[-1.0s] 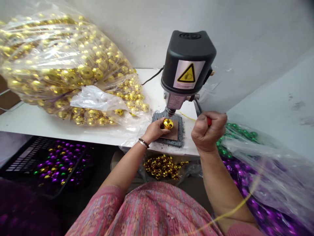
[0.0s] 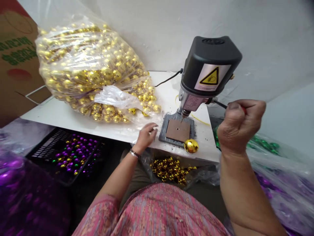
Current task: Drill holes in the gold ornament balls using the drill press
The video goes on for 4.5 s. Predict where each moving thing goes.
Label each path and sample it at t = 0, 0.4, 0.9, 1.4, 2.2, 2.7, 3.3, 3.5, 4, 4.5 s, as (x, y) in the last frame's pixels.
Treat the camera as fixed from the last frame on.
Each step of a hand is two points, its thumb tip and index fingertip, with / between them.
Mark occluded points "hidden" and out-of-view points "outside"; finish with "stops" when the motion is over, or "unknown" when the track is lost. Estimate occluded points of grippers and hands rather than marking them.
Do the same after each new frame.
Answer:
drill press lever with red knob: (231, 108) (233, 110) (232, 109) (240, 90) (244, 94) (226, 115) (222, 119) (220, 121) (233, 100) hidden
gold ornament ball: hidden (146, 111) (149, 122) (172, 125) (179, 126) (179, 125) (179, 126) (180, 126) (181, 142) hidden
left hand: (155, 129)/(158, 125) (151, 112)/(145, 110) (150, 125)/(147, 116) (174, 128)/(171, 120) (179, 132)/(180, 119) (180, 132)/(181, 120) (180, 133)/(181, 122) (180, 133)/(181, 122) (171, 144)/(175, 132) (142, 114)/(141, 111)
right hand: (230, 105)/(231, 108) (229, 107)/(228, 109) (230, 108)/(228, 110) (246, 71)/(247, 85) (244, 79)/(244, 92) (220, 113)/(221, 116) (216, 121)/(215, 121) (218, 121)/(217, 122) (240, 91)/(237, 98) unknown

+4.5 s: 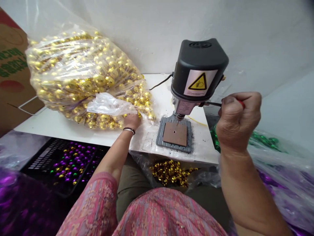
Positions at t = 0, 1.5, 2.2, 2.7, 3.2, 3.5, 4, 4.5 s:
drill press lever with red knob: hidden (229, 78) (230, 102) (219, 118) (218, 118) (217, 120) (216, 123) (229, 101)
gold ornament ball: (137, 116) hidden (176, 128) stops

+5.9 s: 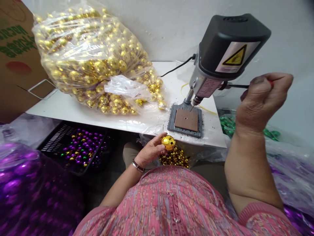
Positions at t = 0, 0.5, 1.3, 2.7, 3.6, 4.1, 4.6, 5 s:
drill press lever with red knob: (251, 87) (250, 89) (253, 86) (256, 58) (258, 58) (260, 59) (244, 95) (238, 101)
gold ornament ball: hidden hidden (170, 103) (195, 113) (206, 108) (203, 112) (200, 112) (197, 112)
left hand: (165, 147)/(167, 133) (165, 137)/(165, 130) (163, 110)/(158, 102) (184, 117)/(180, 109) (190, 114)/(188, 112) (188, 119)/(187, 109) stops

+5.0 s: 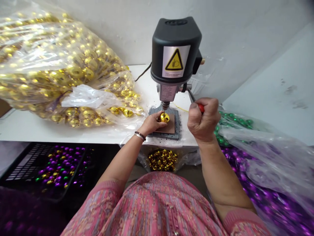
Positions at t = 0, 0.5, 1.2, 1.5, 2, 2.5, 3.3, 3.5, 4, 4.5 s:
drill press lever with red knob: (196, 104) (196, 107) (205, 81) (204, 85) (205, 86) (206, 84) (203, 94) (199, 100) (196, 106) (204, 85)
gold ornament ball: (164, 118) (163, 119) (162, 129) (163, 167) hidden hidden hidden hidden hidden hidden
gold ornament ball: hidden hidden hidden (127, 112) hidden hidden (164, 119) stops
left hand: (166, 124)/(164, 111) (166, 125)/(165, 112) (162, 139)/(164, 122) (125, 115)/(128, 113) unknown
right hand: (192, 106)/(192, 105) (193, 110)/(192, 108) (213, 66)/(211, 78) (211, 75)/(210, 84) (209, 73)/(206, 84) (206, 73)/(202, 81) (198, 90)/(198, 94) (194, 99)/(194, 101) (193, 108)/(192, 106) (207, 77)/(204, 87)

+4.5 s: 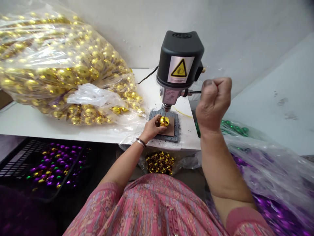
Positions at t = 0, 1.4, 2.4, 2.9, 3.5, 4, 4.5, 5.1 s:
drill press lever with red knob: (205, 92) (204, 94) (206, 72) (207, 71) (205, 98) (198, 109) (197, 110) (204, 92)
gold ornament ball: hidden (138, 111) (159, 119) (163, 121) (164, 121) (165, 122) (165, 120) (165, 124)
left hand: (166, 128)/(164, 118) (143, 112)/(137, 108) (163, 121)/(160, 115) (165, 126)/(165, 115) (166, 127)/(164, 115) (167, 128)/(165, 115) (167, 128)/(166, 117) (165, 131)/(166, 117)
right hand: (208, 85)/(205, 93) (204, 87)/(202, 91) (205, 49)/(212, 62) (205, 47)/(213, 61) (199, 94)/(203, 99) (195, 108)/(194, 109) (195, 111)/(194, 110) (210, 79)/(207, 88)

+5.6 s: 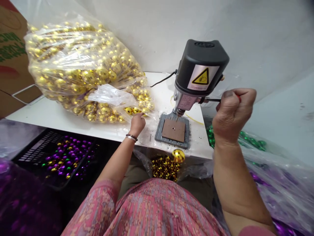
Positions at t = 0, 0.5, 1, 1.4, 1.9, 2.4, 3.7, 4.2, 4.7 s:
drill press lever with red knob: (225, 101) (226, 102) (225, 101) (229, 92) (227, 79) (229, 92) (206, 120) (222, 100) (221, 102)
gold ornament ball: hidden (147, 115) (166, 124) (170, 123) (175, 126) (175, 125) (175, 126) (173, 140) hidden
left hand: (141, 119)/(145, 115) (149, 120)/(147, 111) (166, 122)/(166, 116) (172, 126)/(170, 117) (174, 131)/(176, 119) (176, 131)/(175, 118) (176, 132)/(175, 119) (169, 150)/(172, 130) (136, 117)/(138, 111)

